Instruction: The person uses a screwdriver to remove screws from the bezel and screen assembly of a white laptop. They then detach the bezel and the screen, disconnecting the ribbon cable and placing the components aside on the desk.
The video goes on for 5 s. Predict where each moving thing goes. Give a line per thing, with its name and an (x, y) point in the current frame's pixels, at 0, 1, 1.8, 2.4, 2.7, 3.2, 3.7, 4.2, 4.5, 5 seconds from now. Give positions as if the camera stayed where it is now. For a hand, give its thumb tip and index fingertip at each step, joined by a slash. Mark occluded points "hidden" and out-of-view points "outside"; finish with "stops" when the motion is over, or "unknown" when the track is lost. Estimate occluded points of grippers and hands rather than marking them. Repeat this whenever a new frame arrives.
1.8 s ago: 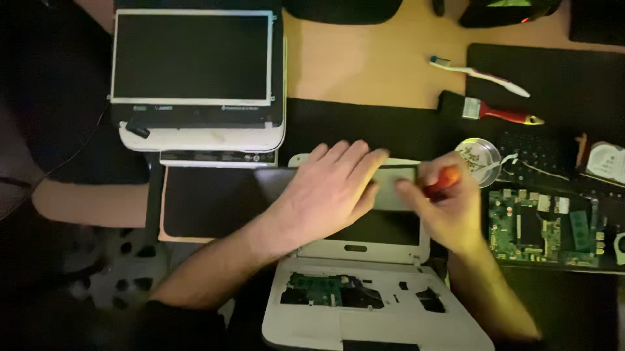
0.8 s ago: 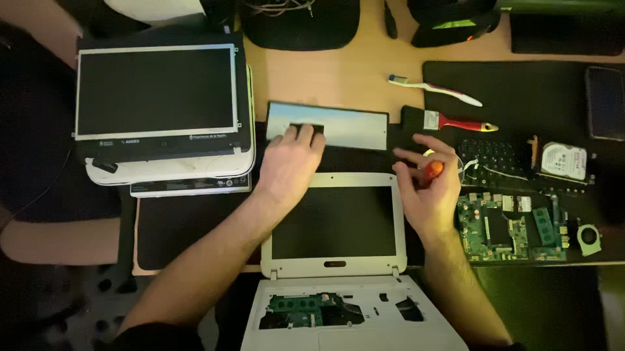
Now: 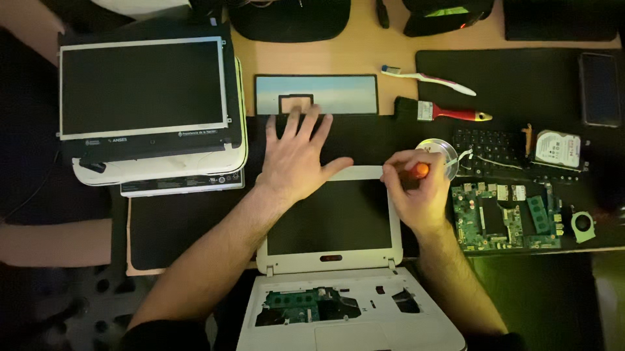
orange-handled screwdriver: (417, 172) (423, 161) (434, 168) (429, 165) (431, 164) (431, 164) (424, 158) (422, 156) (419, 146) (417, 136)
left hand: (352, 157)/(328, 120) (341, 180)/(346, 170) (340, 179)/(344, 167) (364, 176)/(371, 168) (364, 177)/(370, 169) (365, 177)/(371, 169) (364, 177)/(370, 169) (366, 178)/(370, 168) (366, 180)/(371, 168) (376, 180)/(368, 163)
right hand: (384, 165)/(406, 169) (410, 153)/(427, 150) (421, 160)/(436, 160) (415, 157)/(430, 157) (418, 157)/(430, 157) (418, 156)/(431, 156) (406, 155)/(426, 153) (395, 154)/(417, 151) (394, 152)/(416, 144) (398, 140)/(412, 118)

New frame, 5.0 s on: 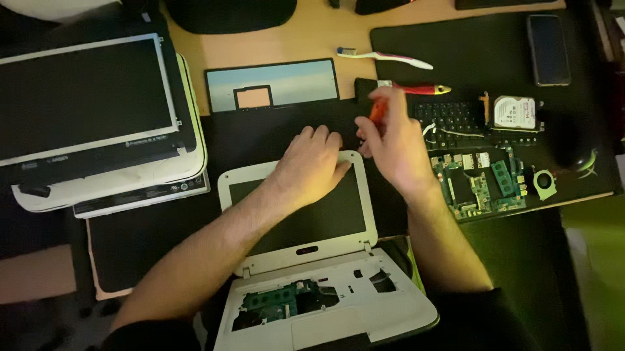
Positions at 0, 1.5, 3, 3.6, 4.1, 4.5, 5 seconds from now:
orange-handled screwdriver: (377, 115) (425, 138) (433, 142) (439, 165) (433, 190) (426, 210) (458, 201)
white laptop: (309, 261) (314, 259) (317, 259) (322, 258) stops
left hand: (345, 164)/(335, 148) (367, 171)/(374, 165) (372, 168)/(373, 162) (376, 166)/(375, 166) (374, 172)/(368, 169) (373, 173)/(369, 169) (371, 184)/(374, 165)
right hand: (359, 121)/(369, 97) (423, 134)/(440, 112) (414, 147)/(462, 118) (418, 165)/(466, 146) (414, 187)/(458, 173) (406, 208)/(448, 194) (437, 191)/(485, 177)

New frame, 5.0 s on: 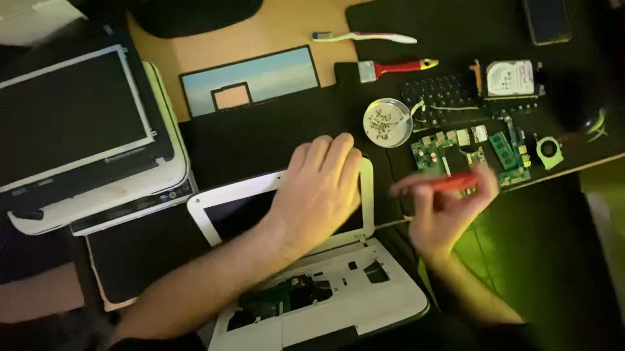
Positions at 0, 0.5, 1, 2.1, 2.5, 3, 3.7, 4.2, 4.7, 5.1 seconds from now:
orange-handled screwdriver: (444, 185) (390, 108) (383, 98) (345, 123) (343, 131) (344, 134) (339, 120) (285, 145) (279, 153) (263, 155)
left hand: (350, 177)/(350, 158) (357, 160)/(359, 154) (368, 163)/(365, 159) (381, 190)/(389, 170) (381, 199)/(388, 195) (375, 193)/(383, 196) (374, 176)/(376, 161) (361, 168)/(365, 158) (358, 165)/(357, 173) (364, 164)/(363, 162)
right hand: (422, 177)/(470, 157) (371, 114)/(389, 79) (370, 109)/(390, 67) (327, 147)/(341, 121) (320, 155)/(340, 130) (320, 156)/(347, 131) (304, 149)/(325, 117) (267, 169)/(273, 144) (261, 178)/(268, 155) (247, 185)/(250, 157)

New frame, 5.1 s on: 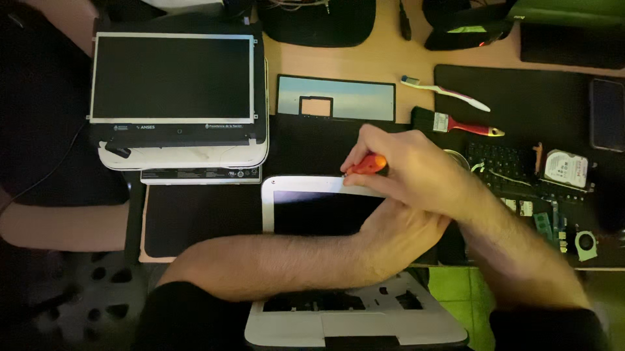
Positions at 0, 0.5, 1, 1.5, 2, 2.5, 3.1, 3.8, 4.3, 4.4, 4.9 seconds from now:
orange-handled screwdriver: (366, 167) (366, 168) (371, 164) (365, 165) (377, 152) (380, 175) (378, 186) (361, 160) (341, 172) (342, 172) (323, 174)
left hand: (433, 203)/(434, 201) (435, 212)/(444, 198) (429, 213)/(445, 196) (429, 211)/(443, 196) (433, 210)/(439, 194) (411, 217)/(436, 201) (409, 226)/(435, 210) (408, 216)/(430, 205) (401, 211)/(432, 205) (399, 212)/(423, 206) (379, 209)/(395, 204)
right hand: (342, 187)/(355, 164) (342, 182)/(338, 187) (347, 182)/(340, 181) (344, 182)/(337, 180) (351, 168)/(347, 183) (355, 192)/(346, 185) (357, 198)/(351, 194) (333, 178)/(330, 182) (321, 188)/(313, 187) (322, 189)/(313, 189) (303, 191)/(299, 187)

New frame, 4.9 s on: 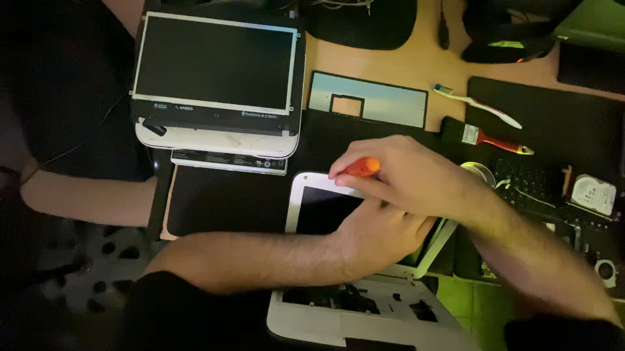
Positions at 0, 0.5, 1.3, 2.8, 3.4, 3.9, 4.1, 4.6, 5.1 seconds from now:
orange-handled screwdriver: (358, 169) (351, 158) (463, 192) (491, 232) (481, 257) (482, 267) (474, 282) (502, 305) (506, 294)
white laptop: (359, 267) (359, 268) (360, 266) (361, 266) (359, 269) (360, 273) (361, 273) (368, 278) (375, 261)
left hand: (404, 212)/(421, 208) (422, 214)/(429, 200) (366, 209)/(349, 178) (310, 198)/(292, 191) (305, 259)/(290, 232) (307, 268)/(289, 240) (302, 261)/(292, 234) (291, 274)/(289, 229) (298, 257)/(301, 215)
right hand: (338, 184)/(332, 180) (331, 171)/(320, 175) (434, 182)/(421, 172) (473, 216)/(465, 206) (462, 241)/(451, 236) (461, 255)/(450, 255) (458, 270)/(449, 262) (487, 283)/(471, 272) (492, 272)/(481, 261)

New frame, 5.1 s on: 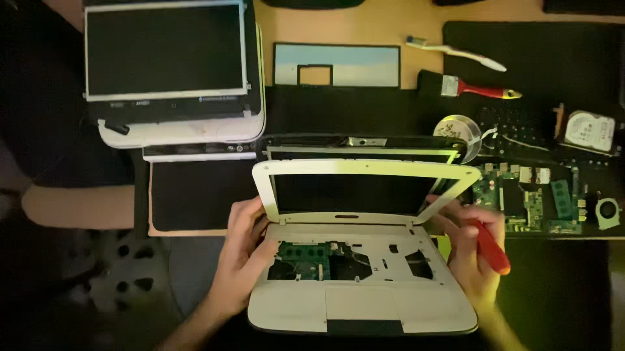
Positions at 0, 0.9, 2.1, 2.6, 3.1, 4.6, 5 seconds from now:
orange-handled screwdriver: (487, 245) (492, 261) (373, 185) (302, 171) (286, 175) (301, 185) (325, 172)
left hand: (270, 236)/(271, 194) (271, 252)/(263, 201) (291, 224)/(282, 213) (289, 222)/(281, 209) stops
right hand: (472, 224)/(462, 215) (474, 235)/(465, 229) (350, 206)/(338, 185) (293, 190)/(307, 152) (282, 188)/(281, 155) (299, 196)/(297, 167) (323, 183)/(323, 148)

